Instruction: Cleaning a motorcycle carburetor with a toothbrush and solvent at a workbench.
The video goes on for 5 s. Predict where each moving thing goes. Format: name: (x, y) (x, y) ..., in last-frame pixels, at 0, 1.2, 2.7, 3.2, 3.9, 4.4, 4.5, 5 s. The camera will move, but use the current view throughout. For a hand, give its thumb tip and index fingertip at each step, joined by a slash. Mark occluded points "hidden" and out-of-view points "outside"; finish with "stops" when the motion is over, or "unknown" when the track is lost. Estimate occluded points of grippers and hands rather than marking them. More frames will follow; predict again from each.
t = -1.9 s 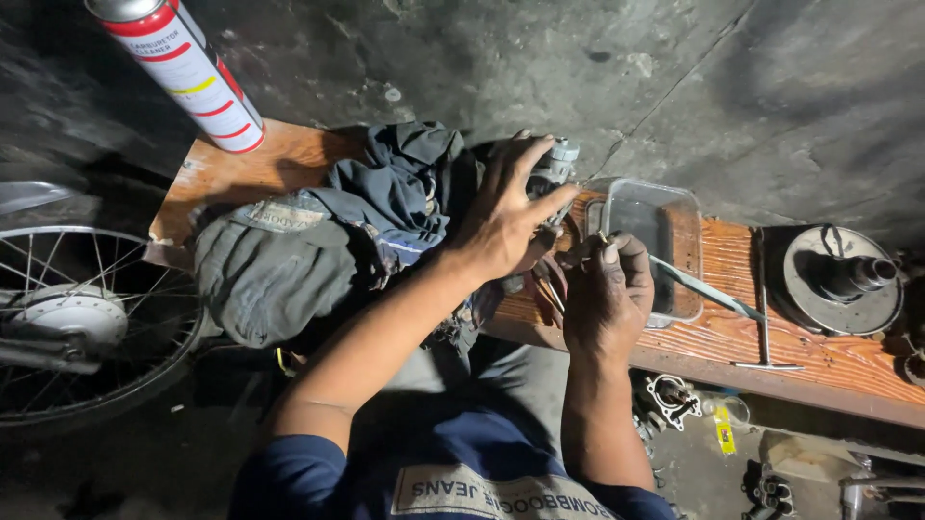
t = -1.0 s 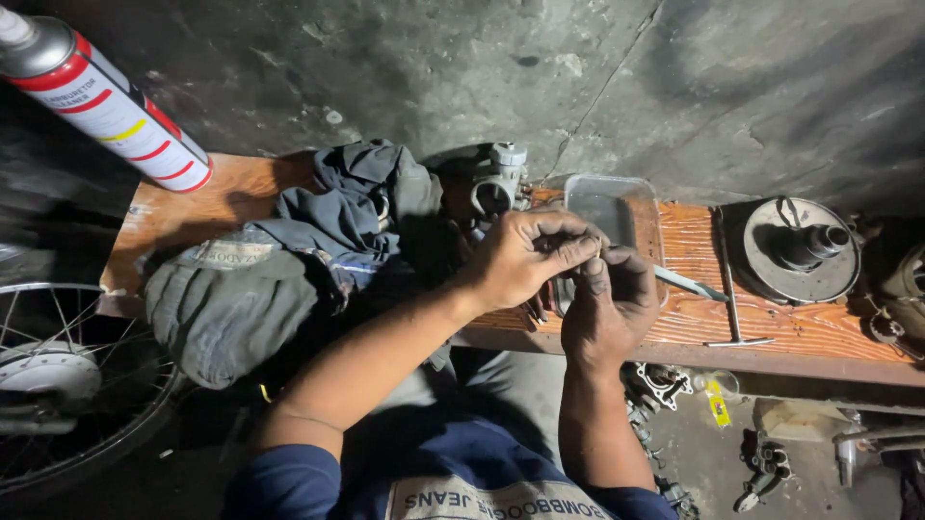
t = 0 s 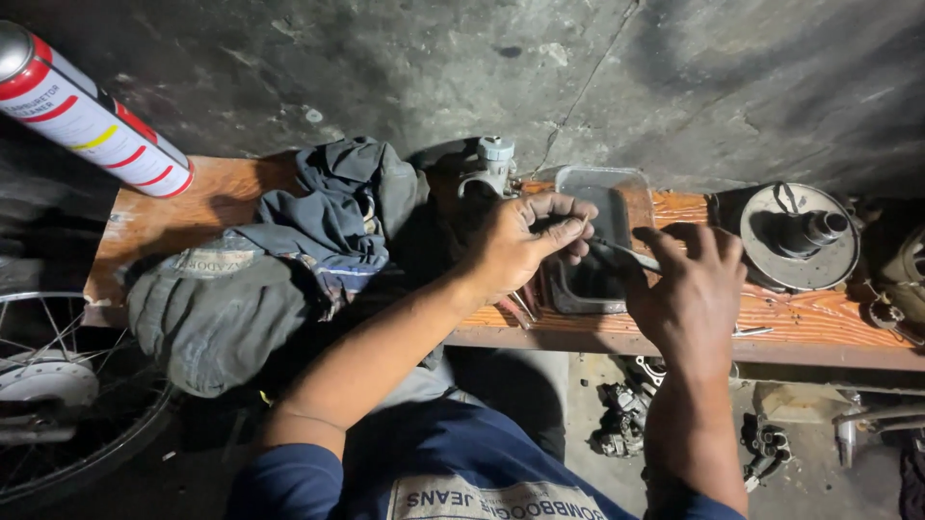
green and white toothbrush: (645, 260) (648, 227) (643, 221) (654, 215) (639, 220) (651, 217) (645, 222) (635, 227)
right hand: (629, 266)/(646, 235) (652, 240)/(663, 230) (651, 237)/(646, 223) (658, 228)/(651, 215) (641, 235)/(642, 224) (662, 233)/(659, 222) (653, 234)/(651, 225) (649, 234)/(643, 232)

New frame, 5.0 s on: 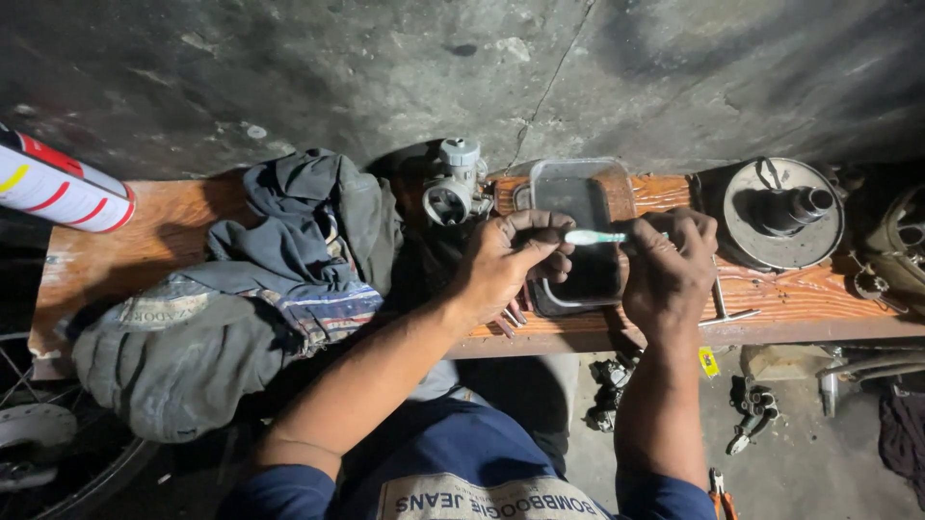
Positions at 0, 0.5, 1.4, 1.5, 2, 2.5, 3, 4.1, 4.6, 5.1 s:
green and white toothbrush: (616, 237) (612, 238) (611, 237) (609, 235) (607, 236) (604, 236) (600, 241) (607, 235) (645, 213) (632, 225)
small brass carburetor jet: (565, 233) (562, 237) (560, 239) (558, 238) (556, 240) (554, 241) (551, 245) (556, 241) (557, 224) (555, 223)
right hand: (631, 235)/(624, 233) (625, 233)/(620, 232) (623, 230)/(612, 229) (620, 230)/(617, 230) (618, 230)/(615, 233) (615, 230)/(610, 234) (620, 235)/(609, 238) (616, 231)/(612, 232) (650, 220)/(645, 211) (636, 233)/(635, 224)

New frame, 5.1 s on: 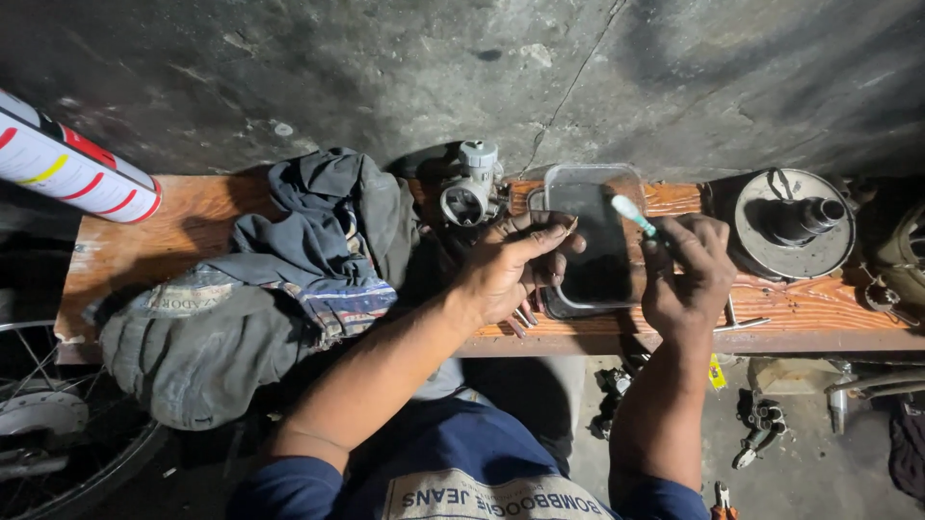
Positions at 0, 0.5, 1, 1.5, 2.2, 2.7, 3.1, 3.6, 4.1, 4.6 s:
green and white toothbrush: (647, 228) (619, 242) (632, 248) (635, 247) (640, 247) (635, 248) (620, 255) (615, 262) (635, 257) (642, 250)
small brass carburetor jet: (572, 224) (573, 239) (580, 243) (578, 252) stops
left hand: (565, 232)/(571, 222) (571, 240)/(586, 214) (582, 255)/(585, 221) (582, 262)/(583, 233) stops
right hand: (651, 236)/(651, 227) (627, 251)/(627, 240) (634, 254)/(632, 242) (639, 249)/(637, 243) (644, 253)/(640, 244) (639, 253)/(635, 245) (621, 259)/(617, 252) (617, 261)/(610, 254) (637, 261)/(634, 252) (646, 256)/(643, 246)

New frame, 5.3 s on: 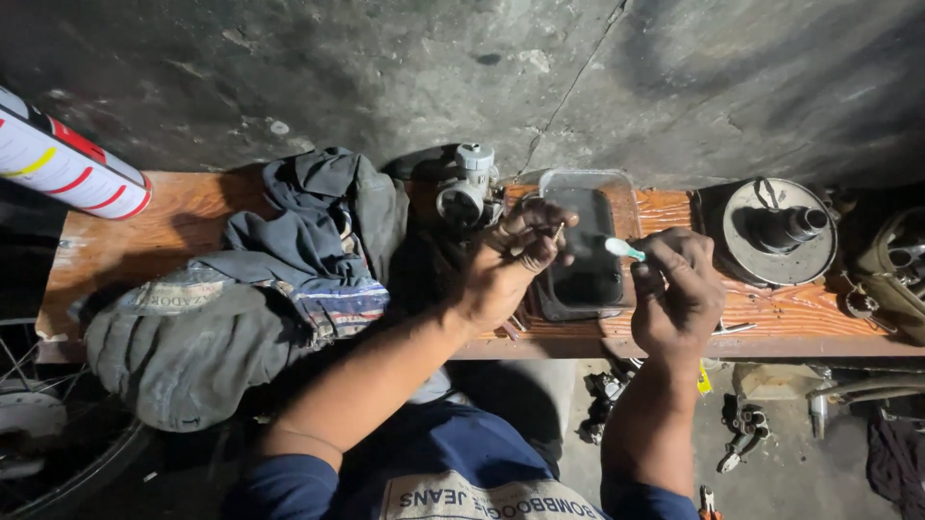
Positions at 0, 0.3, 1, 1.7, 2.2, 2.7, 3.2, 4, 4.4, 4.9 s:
green and white toothbrush: (637, 256) (596, 258) (592, 262) (601, 269) (605, 270) (628, 271) (611, 269) (612, 235) (587, 256) (625, 238)
left hand: (557, 240)/(571, 216) (552, 247)/(561, 217) (538, 241)/(559, 219) (538, 243)/(564, 227) (533, 238)/(558, 217) (547, 239)/(554, 225) (542, 233)/(547, 226) (544, 227)/(546, 215) (562, 237)/(557, 219) (567, 238)/(562, 222)
right hand: (641, 264)/(635, 252) (597, 275)/(592, 259) (587, 277)/(583, 256) (599, 280)/(599, 263) (614, 283)/(616, 272) (629, 281)/(628, 267) (607, 279)/(609, 268) (631, 258)/(627, 243) (607, 283)/(596, 261) (640, 260)/(636, 248)

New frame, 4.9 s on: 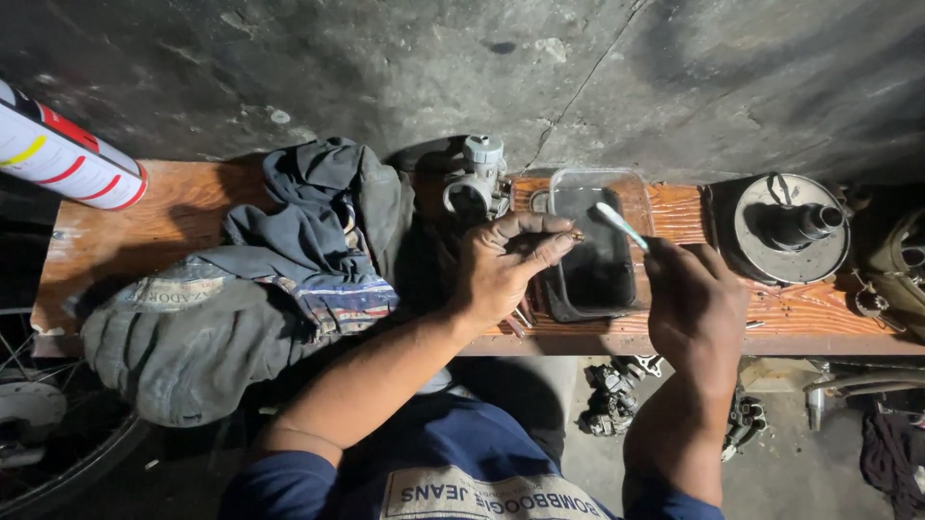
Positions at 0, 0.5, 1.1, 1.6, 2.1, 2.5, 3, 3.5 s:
green and white toothbrush: (636, 237) (632, 257) (641, 260) (640, 261) (628, 233) (616, 251) (637, 273) hidden
small brass carburetor jet: (577, 234) (576, 238) (586, 242) (585, 245) (591, 245) (592, 248) (594, 249) (598, 260)
left hand: (578, 237)/(574, 220) (578, 238)/(572, 227) (584, 240)/(579, 228) (586, 247)/(580, 235) (586, 248)/(581, 234) (583, 253)/(582, 239) (584, 252)/(584, 237) (587, 267)/(592, 250)
right hand: (652, 259)/(647, 247) (649, 267)/(643, 257) (655, 262)/(648, 259) (654, 266)/(650, 259) (651, 252)/(648, 242) (626, 262)/(629, 246) (612, 272)/(622, 251) (606, 281)/(614, 263)

